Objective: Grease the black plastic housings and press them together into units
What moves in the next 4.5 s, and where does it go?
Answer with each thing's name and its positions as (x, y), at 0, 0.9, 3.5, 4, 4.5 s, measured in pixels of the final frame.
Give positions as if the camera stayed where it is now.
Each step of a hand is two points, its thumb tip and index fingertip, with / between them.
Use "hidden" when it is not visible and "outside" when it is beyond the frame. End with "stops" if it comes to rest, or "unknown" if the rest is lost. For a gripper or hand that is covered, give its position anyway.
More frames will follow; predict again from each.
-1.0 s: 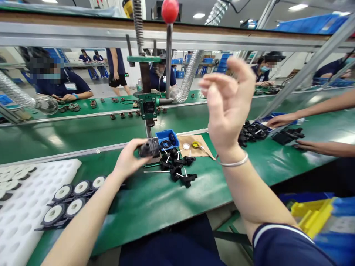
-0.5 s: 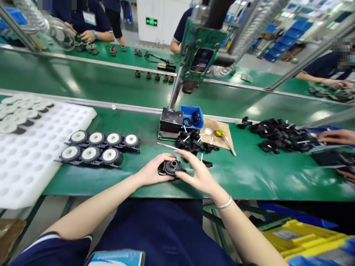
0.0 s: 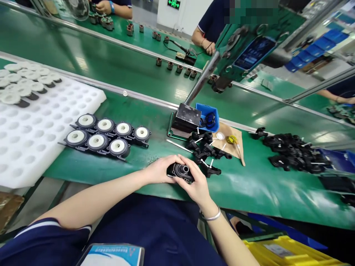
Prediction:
black plastic pump unit: (181, 171) (180, 172) (346, 188) (342, 184) (342, 184)
black housing with white rotor: (142, 134) (142, 134) (142, 134) (142, 134) (147, 139)
right hand: (176, 177)/(181, 158) (175, 177)/(181, 158) (343, 187)/(348, 193) (321, 177)/(323, 178) (232, 163)/(223, 158)

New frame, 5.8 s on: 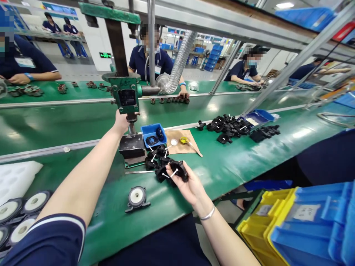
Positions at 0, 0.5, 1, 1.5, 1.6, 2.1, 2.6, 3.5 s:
black housing with white rotor: (137, 197) (137, 197) (137, 197) (137, 197) (137, 197) (137, 197) (136, 197) (128, 201)
black cover with white shaft: (178, 170) (173, 168) (171, 168) (171, 170) (171, 172) (167, 171) (158, 171) (142, 194)
black press fixture block: (133, 147) (133, 147) (128, 150) (124, 152) (124, 152) (125, 154) (119, 152) (119, 152)
right hand: (183, 162)/(175, 164) (176, 159)/(166, 161) (173, 160)/(163, 162) (175, 164)/(165, 165) (175, 164)/(164, 165) (170, 163)/(159, 165) (158, 164)/(149, 167) (136, 198)/(129, 191)

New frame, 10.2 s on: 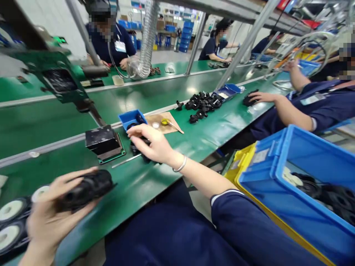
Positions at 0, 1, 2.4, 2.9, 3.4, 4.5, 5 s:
black housing with white rotor: (102, 147) (123, 188) (120, 194) (130, 191) (140, 190) (225, 105) (225, 105)
black cover with white shaft: (88, 140) (91, 191) (80, 210) (116, 204) (143, 199) (230, 101) (230, 101)
right hand: (133, 141)/(128, 136) (130, 192)/(120, 178) (134, 191)/(127, 168) (137, 208)/(131, 171) (143, 206)/(137, 172) (226, 114)/(231, 114) (211, 118)/(213, 116)

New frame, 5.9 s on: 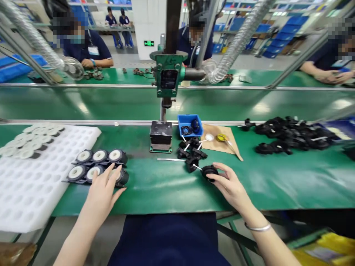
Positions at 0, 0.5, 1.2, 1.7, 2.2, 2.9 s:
black housing with white rotor: (118, 177) (168, 176) (168, 176) (163, 175) (164, 177) (164, 178)
black cover with white shaft: (210, 173) (218, 173) (173, 164) (172, 171) (173, 174) (173, 175)
left hand: (124, 184)/(124, 167) (172, 185)/(172, 163) (171, 185)/(165, 156) (171, 185)/(167, 158) (171, 185)/(168, 165) (170, 184)/(171, 168)
right hand: (215, 181)/(209, 176) (226, 166)/(217, 163) (170, 161)/(169, 158) (168, 174)/(165, 165) (168, 176)/(169, 168) (168, 176)/(170, 170)

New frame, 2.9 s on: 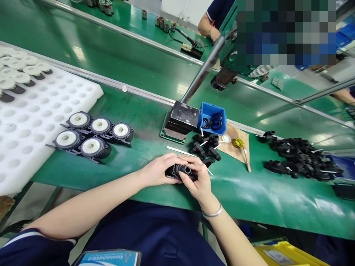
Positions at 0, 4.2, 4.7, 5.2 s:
black housing with white rotor: (175, 173) (199, 107) (204, 108) (194, 136)
black cover with white shaft: (184, 171) (202, 101) (205, 102) (197, 131)
left hand: (180, 181)/(186, 164) (203, 119)/(201, 95) (204, 121)/(201, 98) unknown

